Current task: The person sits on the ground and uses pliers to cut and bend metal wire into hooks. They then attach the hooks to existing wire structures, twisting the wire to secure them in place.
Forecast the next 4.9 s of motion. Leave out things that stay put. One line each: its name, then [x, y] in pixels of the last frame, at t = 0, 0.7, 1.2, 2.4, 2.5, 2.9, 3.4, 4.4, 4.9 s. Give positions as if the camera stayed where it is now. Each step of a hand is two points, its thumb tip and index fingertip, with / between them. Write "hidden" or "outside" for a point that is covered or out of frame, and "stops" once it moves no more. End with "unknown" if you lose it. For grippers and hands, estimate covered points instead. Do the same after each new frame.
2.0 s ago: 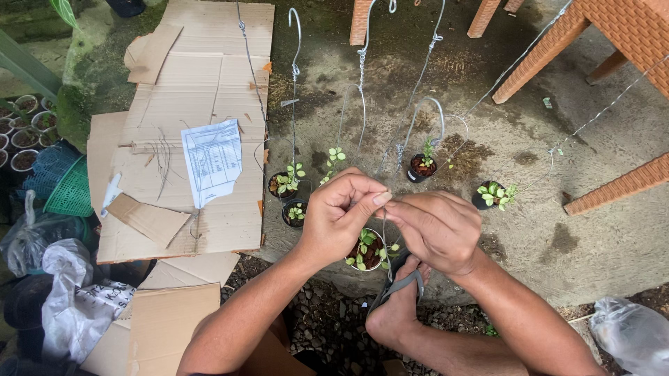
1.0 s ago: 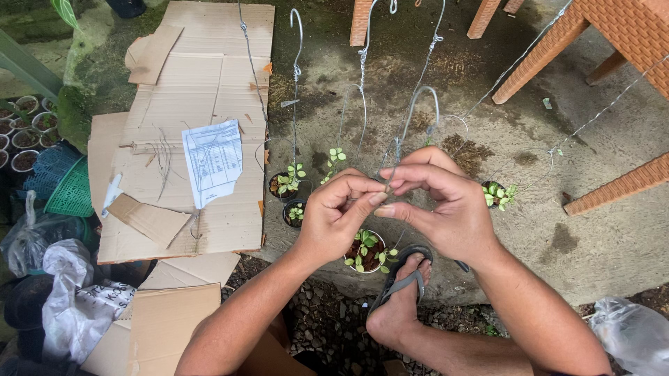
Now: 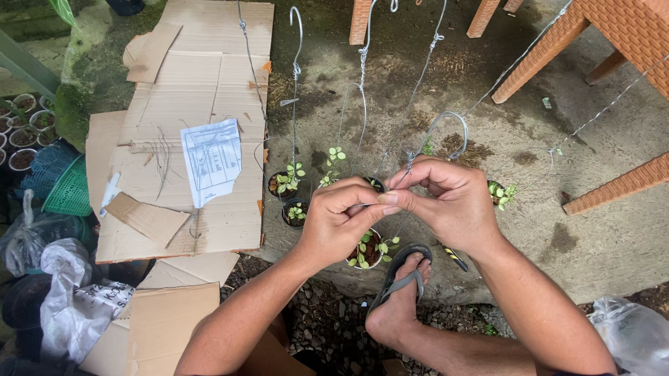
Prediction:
twisted wire hanger with hook: [411, 159] [406, 149] [414, 173] [409, 189] [407, 190] [374, 163] [380, 160] [410, 165] [411, 143]
white pot with seedling: [365, 249] [365, 251] [365, 250] [366, 255] [365, 255] [351, 266] [345, 257] [352, 254] [344, 263]
left hand: [391, 209]/[387, 204] [390, 210]/[386, 208] [389, 210]/[382, 211] [391, 220]/[387, 216] [390, 218]/[386, 213] [388, 202]/[383, 199] [390, 203]/[388, 200] [390, 224]/[391, 218] [388, 205]/[386, 200]
right hand: [393, 196]/[396, 186] [395, 195]/[396, 180] [404, 197]/[401, 189] [401, 213]/[396, 198] [402, 212]/[396, 198] [385, 184]/[392, 179] [390, 187]/[398, 187] [414, 214]/[398, 205] [392, 194]/[392, 184]

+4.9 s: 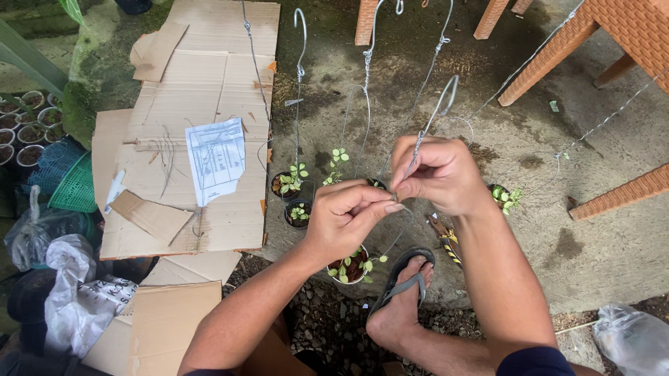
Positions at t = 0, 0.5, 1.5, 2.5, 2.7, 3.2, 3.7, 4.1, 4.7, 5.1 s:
twisted wire hanger with hook: [418, 144] [426, 157] [413, 184] [403, 154] [410, 161] [414, 169] [420, 146] [419, 156] [415, 172] [407, 155]
white pot with seedling: [348, 264] [354, 258] [356, 253] [355, 261] [357, 259] [357, 260] [353, 260] stops
right hand: [399, 195]/[398, 186] [395, 176]/[406, 180] [402, 193]/[394, 183] [402, 183]/[407, 169] [429, 195]/[412, 175] [417, 199]/[406, 194] [402, 175]/[407, 172] [404, 169]/[416, 179] [419, 185]/[400, 173] [411, 171]/[410, 166]

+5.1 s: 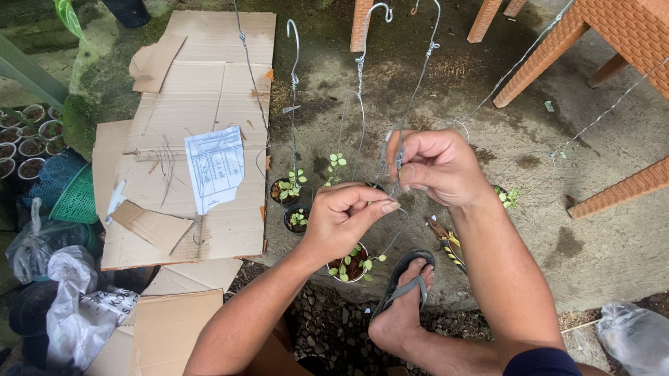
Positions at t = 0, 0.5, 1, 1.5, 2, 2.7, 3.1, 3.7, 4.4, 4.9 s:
twisted wire hanger with hook: [399, 159] [387, 141] [400, 164] [411, 183] [412, 161] [412, 154] [411, 163] [409, 198] [402, 145] [408, 144]
left hand: [389, 207]/[389, 202] [389, 199]/[386, 192] [393, 214]/[394, 210] [396, 228]/[397, 221] [392, 206]/[392, 200] [390, 198]/[388, 193] [392, 206]/[391, 201] [395, 222]/[394, 215] [388, 197]/[385, 191] [390, 195]/[390, 190]
right hand: [403, 174]/[402, 169] [398, 159]/[410, 161] [440, 184]/[410, 162] [428, 203]/[406, 202] [404, 183]/[405, 178] [398, 155]/[413, 160] [397, 177]/[406, 168] [431, 201]/[409, 187] [402, 155]/[408, 150] [401, 152]/[416, 160]

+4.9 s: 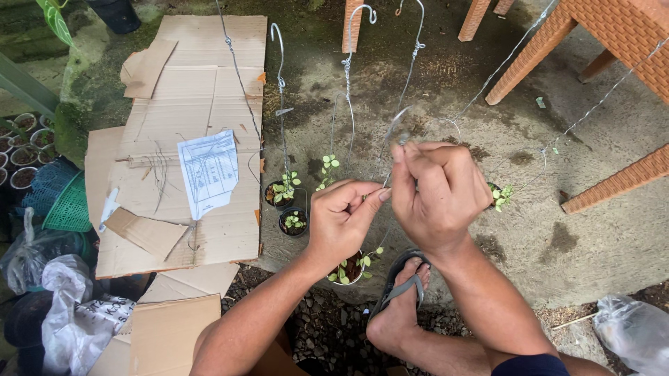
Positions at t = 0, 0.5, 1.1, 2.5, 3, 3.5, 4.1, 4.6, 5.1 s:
twisted wire hanger with hook: [400, 143] [401, 166] [397, 162] [387, 165] [381, 166] [381, 196] [387, 167] [391, 188] [384, 203]
rusty pliers with yellow and black handles: [442, 239] [442, 239] [442, 239] [442, 239] [442, 239] [436, 235] [434, 233] [458, 190] [427, 182]
left hand: [384, 195]/[384, 190] [385, 209]/[383, 206] [387, 203]/[384, 198] [375, 208]/[377, 202] [372, 208]/[371, 202] [376, 208]/[377, 202] [378, 193]/[387, 186] [381, 213]/[389, 213] [373, 229]/[380, 236]
right hand: [393, 151]/[407, 159] [415, 176]/[400, 166] [401, 172]/[397, 165] [422, 177]/[411, 171] [462, 271]/[465, 243] [448, 261]/[464, 240] [442, 248]/[454, 255] [485, 214]/[463, 205] [451, 197]/[431, 186]

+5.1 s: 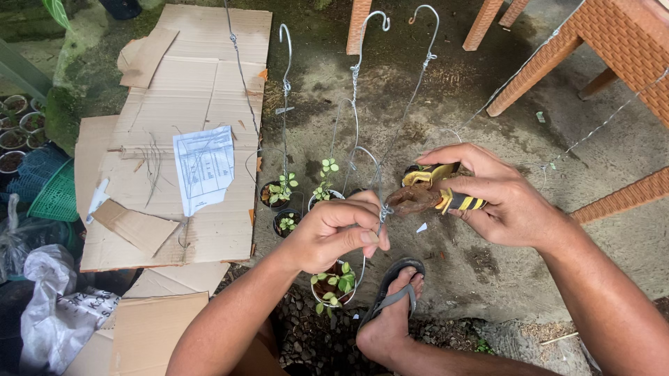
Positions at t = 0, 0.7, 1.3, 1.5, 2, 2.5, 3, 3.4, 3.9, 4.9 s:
twisted wire hanger with hook: [384, 210] [390, 230] [396, 176] [392, 164] [396, 182] [401, 192] [400, 189] [403, 187] [400, 185] [399, 191]
white pot with seedling: [333, 283] [332, 298] [328, 294] [330, 294] [333, 276] [336, 265] [337, 276] [334, 279] stops
rusty pliers with yellow and black handles: [431, 192] [425, 212] [452, 193] [449, 194] [449, 196] [459, 191] [459, 202] [450, 207] [444, 211] [446, 216]
left hand: [372, 237]/[379, 244] [370, 257]/[377, 265] [378, 213]/[388, 211] [377, 203]/[381, 195] [383, 212]/[389, 200] [391, 215]/[399, 205] [392, 213]/[397, 203] [390, 212]/[394, 200] [387, 211]/[391, 195] [386, 211]/[394, 206]
right hand: [451, 206]/[432, 195] [446, 221]/[426, 209] [467, 201]/[475, 195] [483, 229]/[493, 211] [478, 204]/[487, 193] [488, 201]/[480, 175] [489, 213]/[487, 186] [489, 226]/[487, 195] [484, 236]/[479, 205] [477, 227]/[470, 210]

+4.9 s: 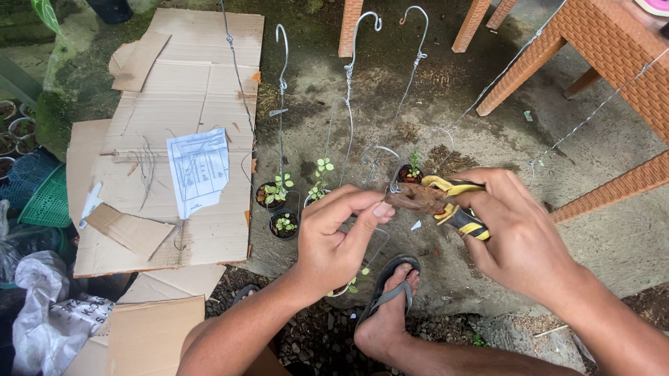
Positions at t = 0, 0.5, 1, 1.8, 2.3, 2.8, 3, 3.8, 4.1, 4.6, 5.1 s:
twisted wire hanger with hook: [393, 187] [395, 207] [387, 200] [388, 199] [389, 194] [390, 190] [389, 190] [401, 208] [404, 218] [397, 209] [392, 201]
white pot with seedling: [330, 278] [339, 282] [344, 284] [342, 284] [339, 281] [339, 281] [337, 281] [338, 277] [340, 285] stops
rusty pliers with yellow and black handles: [439, 201] [439, 188] [435, 195] [439, 197] [440, 194] [442, 195] [449, 200] [452, 206] [448, 210] [443, 207] [439, 202]
left hand: [381, 206]/[388, 202] [389, 222]/[400, 226] [382, 218]/[393, 221] [386, 219]/[399, 214] [384, 214]/[395, 213] [384, 216]/[392, 204] [385, 214]/[391, 201] [395, 224]/[395, 219] [394, 233]/[393, 227] [390, 222]/[385, 222] [389, 218]/[386, 214]
right hand: [469, 223]/[462, 206] [456, 204]/[442, 182] [457, 205]/[450, 189] [466, 203]/[467, 193] [458, 193]/[471, 180] [455, 196]/[484, 192] [462, 197]/[503, 196] [489, 224]/[480, 197] [475, 220]/[467, 192] [467, 215]/[472, 198] [474, 214]/[467, 196]

